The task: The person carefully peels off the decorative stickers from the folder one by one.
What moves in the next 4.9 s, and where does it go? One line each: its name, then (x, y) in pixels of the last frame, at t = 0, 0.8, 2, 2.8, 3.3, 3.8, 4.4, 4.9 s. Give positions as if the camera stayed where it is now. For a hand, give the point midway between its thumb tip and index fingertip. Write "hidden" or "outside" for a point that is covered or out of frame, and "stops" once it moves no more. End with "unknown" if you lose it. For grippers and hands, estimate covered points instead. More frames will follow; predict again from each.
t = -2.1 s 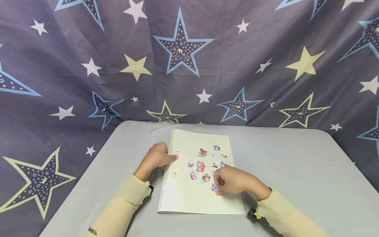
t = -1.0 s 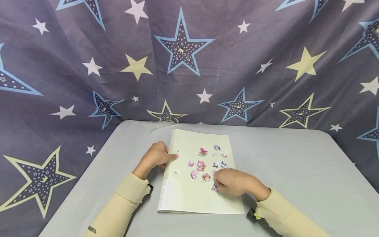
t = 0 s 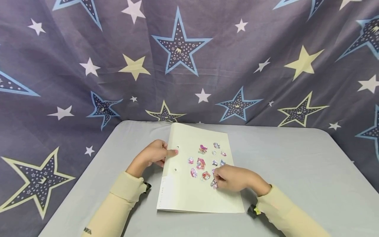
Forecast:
purple and white cartoon sticker: (214, 184) (230, 165) (244, 165) hidden hidden hidden hidden hidden
left hand: (169, 152) (171, 147) stops
right hand: (215, 181) (230, 164) (243, 161) (231, 167) (228, 170) (227, 170) (227, 167) (226, 167)

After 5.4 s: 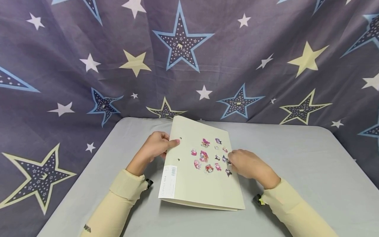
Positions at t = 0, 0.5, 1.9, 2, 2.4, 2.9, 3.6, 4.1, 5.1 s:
small dark cartoon sticker: (229, 163) (229, 161) (242, 155) (241, 156) (241, 159) hidden hidden hidden hidden
right hand: (227, 163) (227, 161) (239, 154) (239, 156) (238, 158) (231, 163) (226, 167) stops

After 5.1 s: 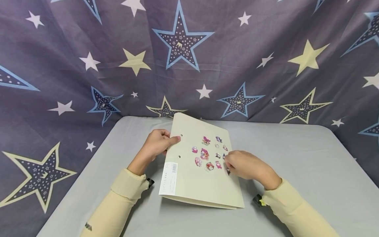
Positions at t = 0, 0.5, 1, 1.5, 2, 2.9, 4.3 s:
dark purple cartoon sticker: (229, 171) (229, 171) (229, 171) (229, 171) (230, 170) (236, 167) (239, 159)
right hand: (225, 166) (227, 167) (228, 166) (228, 166) (230, 166) (238, 162) (235, 159)

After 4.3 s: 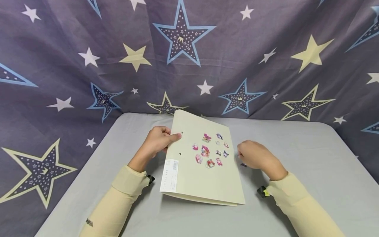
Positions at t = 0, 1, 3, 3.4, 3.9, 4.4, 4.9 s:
right hand: (236, 156) (221, 159) (217, 163) stops

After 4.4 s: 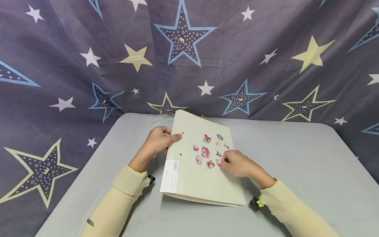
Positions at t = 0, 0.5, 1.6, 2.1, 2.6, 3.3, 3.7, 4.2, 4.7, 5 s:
pink cartoon sticker: (219, 162) (219, 161) (220, 160) (231, 153) (241, 155) (240, 155) hidden hidden hidden hidden
right hand: (218, 164) (219, 163) (221, 160) (231, 152) (240, 154) (237, 150) (228, 151) (225, 154) stops

